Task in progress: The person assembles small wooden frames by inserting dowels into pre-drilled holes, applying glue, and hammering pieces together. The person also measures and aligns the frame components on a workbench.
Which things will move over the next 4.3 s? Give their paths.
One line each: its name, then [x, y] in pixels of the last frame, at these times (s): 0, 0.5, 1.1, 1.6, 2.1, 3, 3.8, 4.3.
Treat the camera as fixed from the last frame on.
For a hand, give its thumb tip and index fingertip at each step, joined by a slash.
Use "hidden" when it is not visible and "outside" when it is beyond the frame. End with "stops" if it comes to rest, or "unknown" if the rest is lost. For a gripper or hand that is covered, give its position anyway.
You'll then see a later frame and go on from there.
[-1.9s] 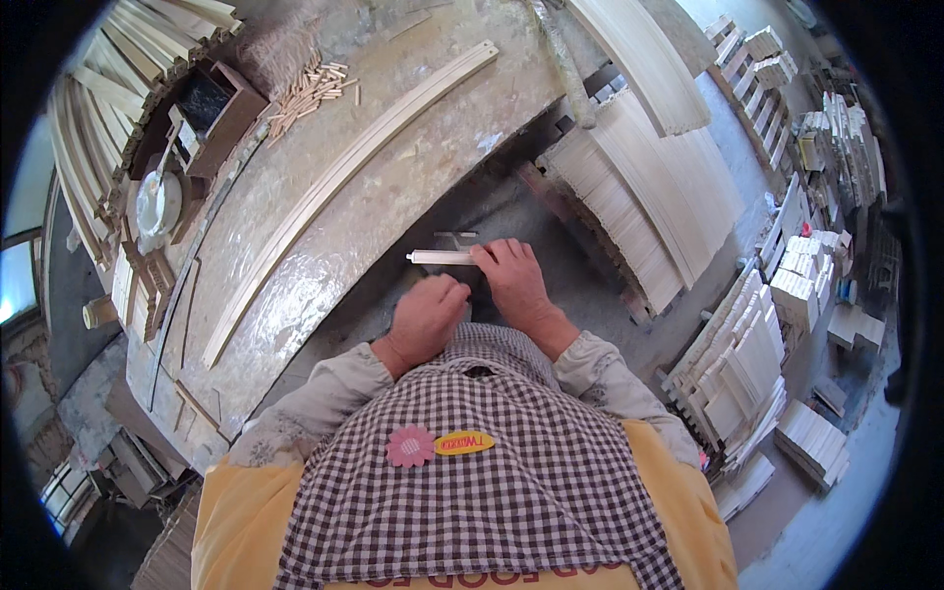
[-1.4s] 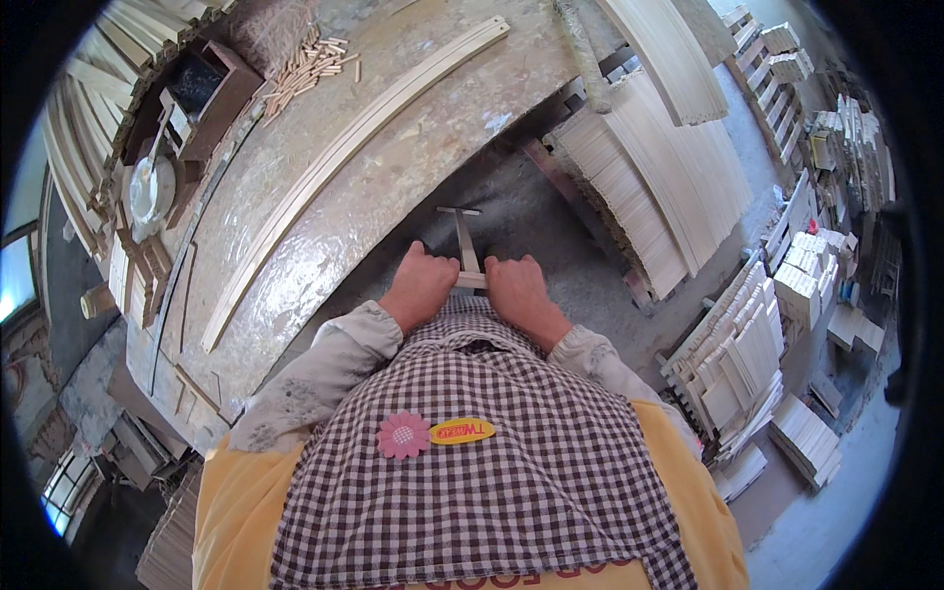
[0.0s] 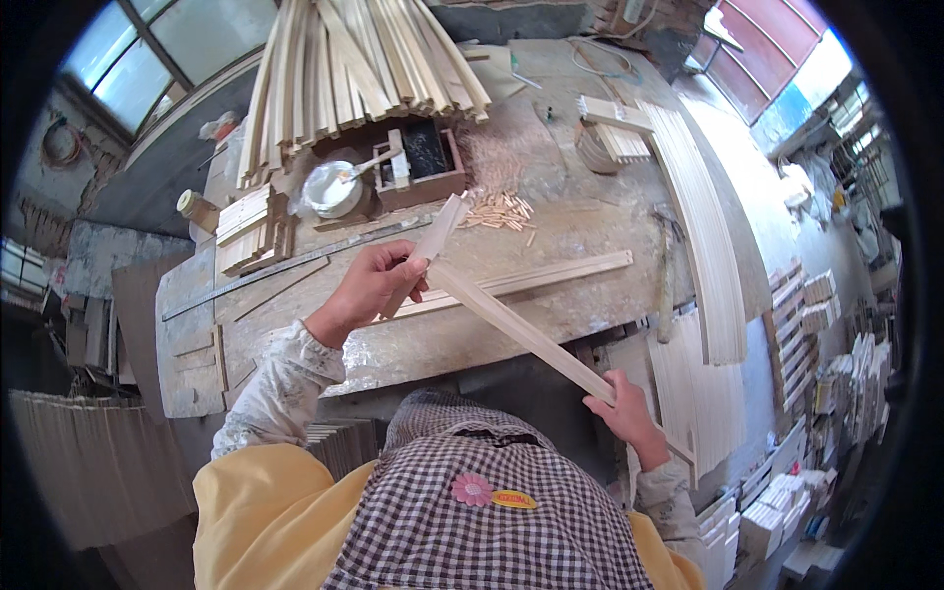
wooden center slat with two short crosspieces: [527, 336] [501, 314] [461, 306] [419, 309] [461, 327] [486, 289] [497, 286] [490, 295]
left hand: [422, 259]/[432, 264] [375, 253]/[378, 261] [308, 276]/[312, 285] [277, 286]/[287, 290] [269, 307]/[270, 305] [366, 337]/[349, 326] [362, 346]/[342, 337] [357, 349]/[338, 340]
right hand: [586, 401]/[605, 381] [605, 373]/[609, 383] [548, 334]/[556, 310] [536, 332]/[545, 340] [477, 338]/[502, 338] [687, 261]/[688, 259] [650, 278]/[667, 272] [639, 270]/[633, 272]

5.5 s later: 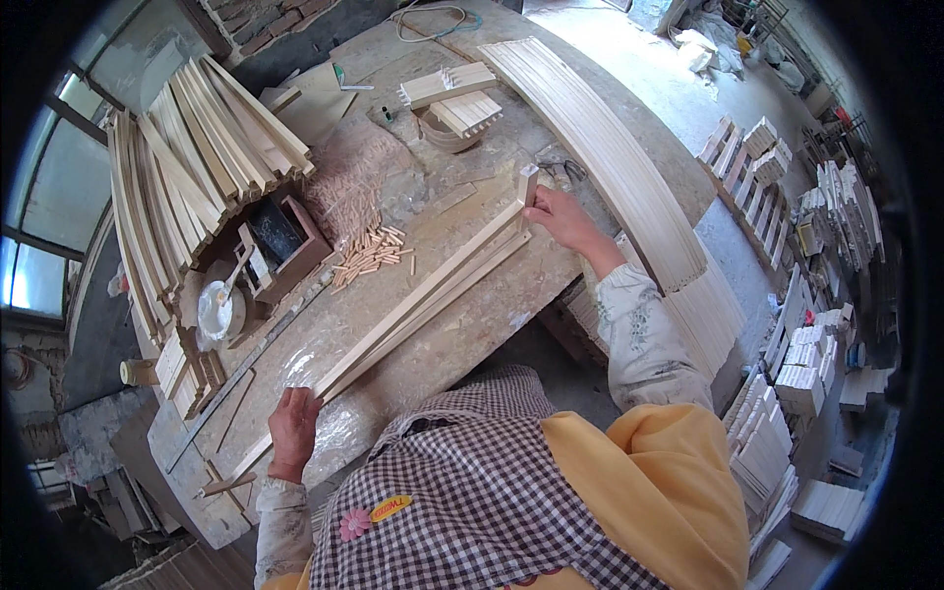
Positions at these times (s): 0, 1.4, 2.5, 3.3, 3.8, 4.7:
wooden center slat with two short crosspieces: [386, 327] [346, 365] [349, 358] [377, 344] [377, 328] [366, 346]
long wooden rail with drilled holes: [391, 335] [391, 335] [391, 335] [340, 305] [353, 305] [367, 337]
left hand: [318, 402]/[310, 397] [331, 383]/[321, 380] [291, 364]/[278, 360] [325, 391]/[313, 393] [331, 392]/[319, 381] [343, 388]/[334, 375]
right hand: [524, 213]/[524, 201] [469, 205]/[495, 210] [469, 208]/[487, 207] [557, 221]/[555, 232] [529, 220]/[531, 215] [482, 177]/[503, 184]

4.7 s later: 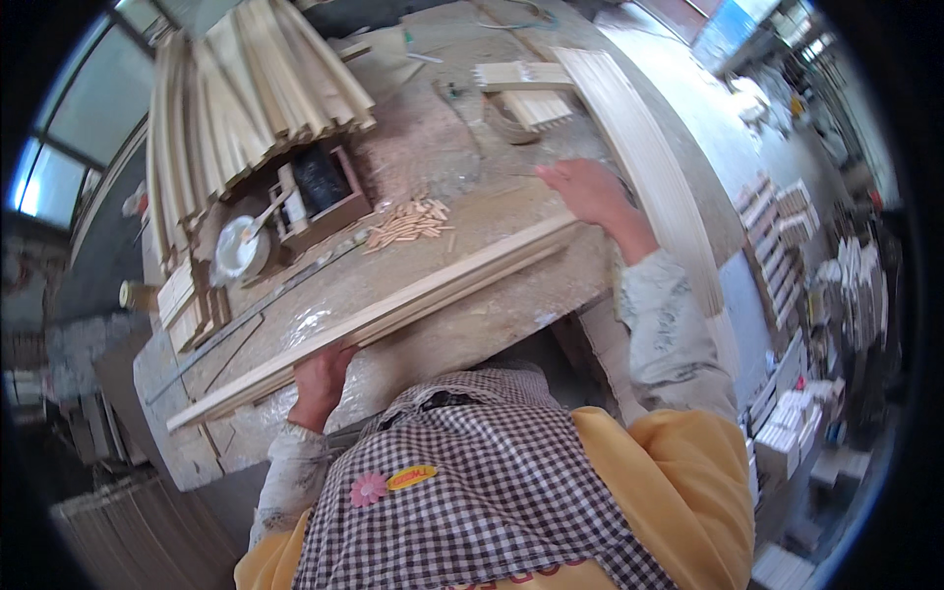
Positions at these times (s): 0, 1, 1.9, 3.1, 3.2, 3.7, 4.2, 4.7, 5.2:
wooden center slat with two short crosspieces: [391, 314] [354, 325] [351, 341] [424, 294] [424, 296] [425, 297] [311, 351] [252, 387] [251, 383]
long wooden rail with drilled holes: [383, 305] [316, 304] [327, 337] [417, 284] [417, 286] [418, 287] [290, 344] [217, 385] [214, 392]
long wooden rail with drilled holes: [395, 323] [401, 316] [399, 331] [426, 304] [426, 305] [430, 305] [365, 334] [318, 343] [320, 336]
claw hammer: [617, 240] [617, 240] [617, 240] [672, 226] [659, 231] [677, 215] [494, 253] [184, 381] [183, 404]
left hand: [355, 352]/[348, 337] [265, 384]/[238, 392] [193, 361]/[178, 349] [375, 316]/[368, 301] [376, 316]/[369, 301] [378, 318]/[371, 303] [359, 325]/[341, 293] [272, 357]/[239, 338] [281, 359]/[253, 339]
right hand: [542, 175]/[558, 186] [556, 146]/[573, 163] [611, 151]/[614, 151] [659, 236]/[670, 216] [650, 235]/[658, 215] [665, 220]/[674, 198] [494, 261]/[487, 221] [188, 392]/[185, 367] [190, 409]/[181, 381]

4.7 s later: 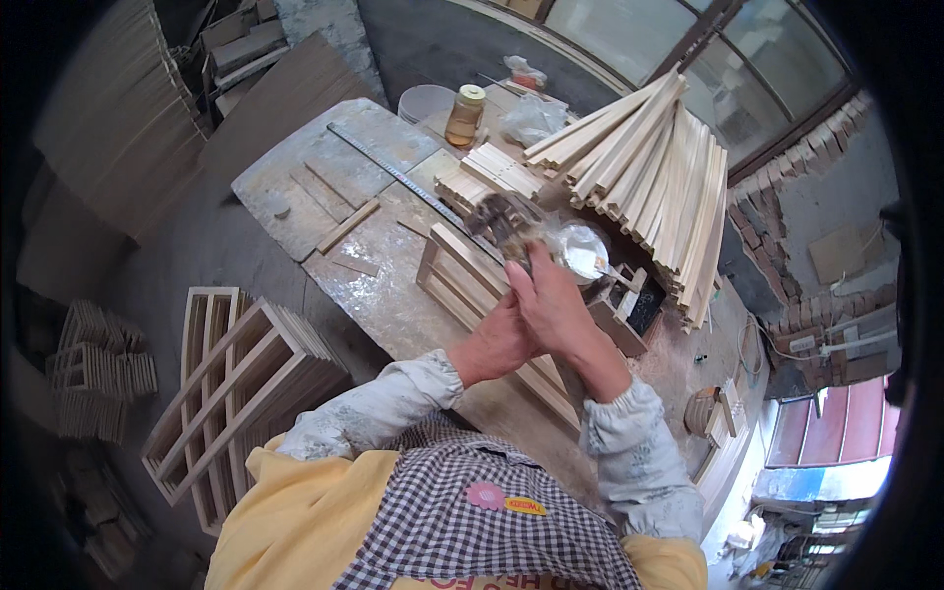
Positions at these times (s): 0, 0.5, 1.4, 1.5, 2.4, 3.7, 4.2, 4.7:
wooden center slat with two short crosspieces: [499, 324] [486, 313] [541, 368] [554, 379] [532, 430] [554, 441] [538, 427] [519, 410]
long wooden rail with drilled holes: [516, 299] [506, 294] [556, 348] [569, 361] [561, 396] [581, 407] [568, 394] [552, 377]
long wooden rail with drilled holes: [487, 336] [478, 329] [529, 376] [546, 387] [504, 467] [524, 476] [509, 463] [490, 448]
claw hammer: [524, 263] [484, 256] [540, 294] [586, 348] [644, 537] [655, 518] stops
left hand: [550, 347]/[561, 310] [545, 353]/[556, 320] [536, 343]/[545, 319] [549, 356]/[550, 327] [530, 362]/[534, 344] [521, 419]/[544, 419] [524, 429]/[544, 423] [363, 344]/[374, 316]
right hand: [510, 267]/[521, 251] [473, 262]/[491, 238] [523, 298]/[547, 286] [570, 348]/[589, 336] [639, 526]/[652, 526] [607, 512]/[605, 524] [597, 538]/[592, 534] [612, 540]/[605, 533]

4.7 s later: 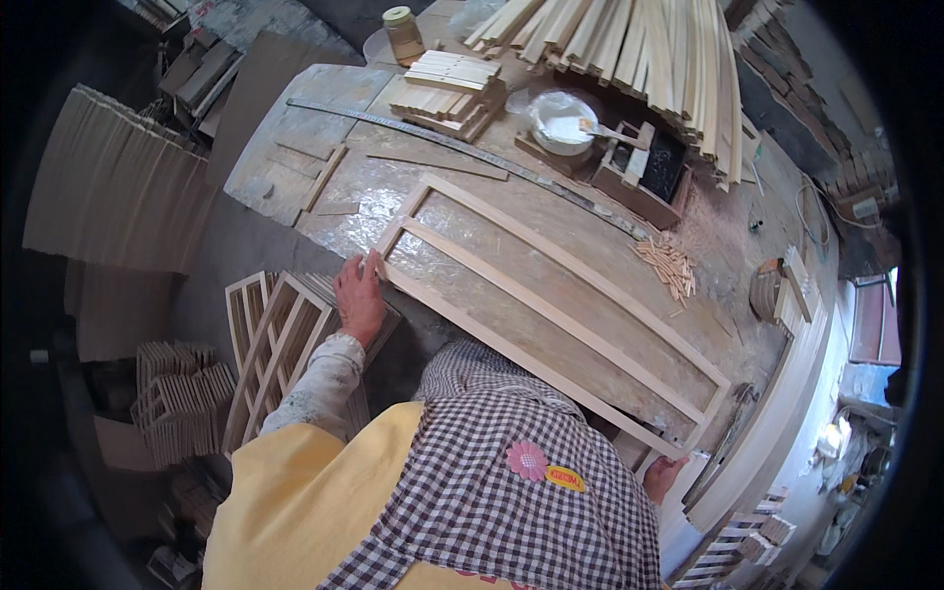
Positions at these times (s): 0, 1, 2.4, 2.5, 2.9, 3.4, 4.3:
wooden center slat with two short crosspieces: [553, 314] [565, 325] [551, 333] [548, 330] [542, 328] [549, 326] [561, 343]
long wooden rail with drilled holes: [583, 270] [589, 278] [583, 287] [583, 285] [582, 283] [586, 277] [590, 293]
long wooden rail with drilled holes: [528, 361] [534, 367] [519, 379] [516, 375] [515, 372] [520, 374] [533, 390]
left hand: [372, 280]/[373, 250] [420, 206]/[416, 199] [432, 244]/[424, 228] [434, 245]/[426, 229] [438, 248]/[428, 232] [441, 244]/[433, 227] [330, 230]/[327, 212]
right hand: [688, 457]/[681, 449] [621, 432]/[604, 442] [601, 246]/[599, 233] [543, 212]/[539, 203] [478, 196]/[470, 187] [474, 210]/[459, 201] [694, 356]/[700, 348]

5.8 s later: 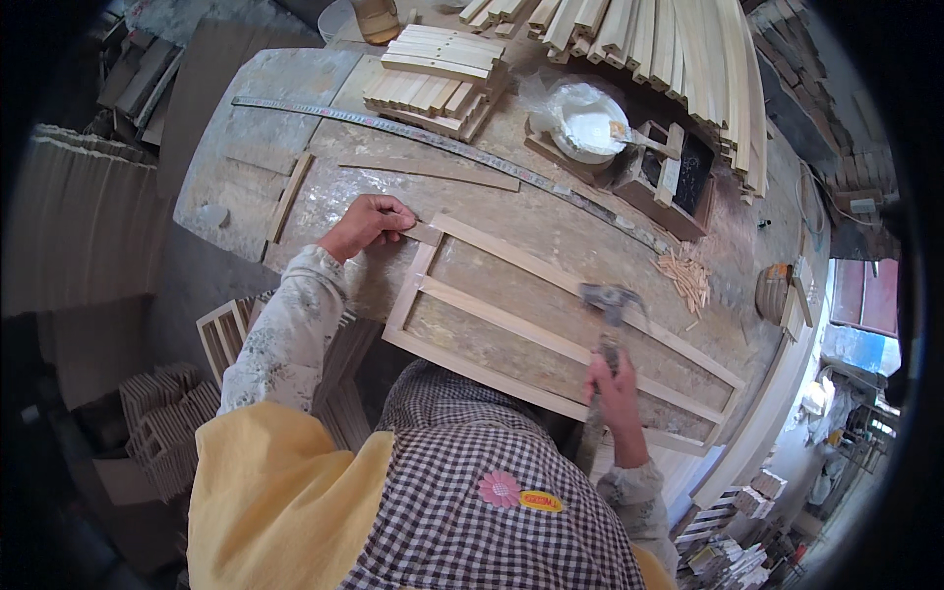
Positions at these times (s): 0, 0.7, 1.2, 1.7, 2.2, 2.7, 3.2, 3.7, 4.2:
wooden center slat with two short crosspieces: [561, 345] [561, 345] [561, 345] [574, 350] [577, 350] [597, 331] [584, 314] [595, 337] [549, 308]
long wooden rail with drilled holes: [590, 294] [590, 294] [590, 294] [602, 298] [603, 294] [630, 289] [600, 303] [600, 335] [535, 349]
long wooden rail with drilled holes: [535, 395] [535, 395] [535, 395] [549, 397] [546, 402] [576, 350] [571, 319] [561, 296] [551, 274]
claw hammer: [608, 361] [472, 276] [485, 288] [613, 389] [641, 420] [685, 455] [668, 458] [659, 497] [692, 465]
small flat brown strip: [422, 233] [426, 235] [428, 231] [314, 230] [314, 230] [314, 230] [314, 230] [314, 230] hidden
left hand: [410, 220]/[409, 223] [421, 223]/[418, 226] [419, 221]/[414, 223] [412, 243]/[401, 222] [431, 234]/[429, 230] [412, 227]/[422, 207] [411, 253]/[416, 222] [570, 370]/[592, 344] [441, 337]/[462, 322]
right hand: [595, 358]/[595, 359] [476, 290]/[495, 269] [486, 296]/[506, 277] [601, 391]/[599, 387] [651, 393]/[631, 388] [701, 426]/[683, 409] [680, 439]/[666, 423] [669, 484]/[662, 469] [705, 437]/[708, 437]

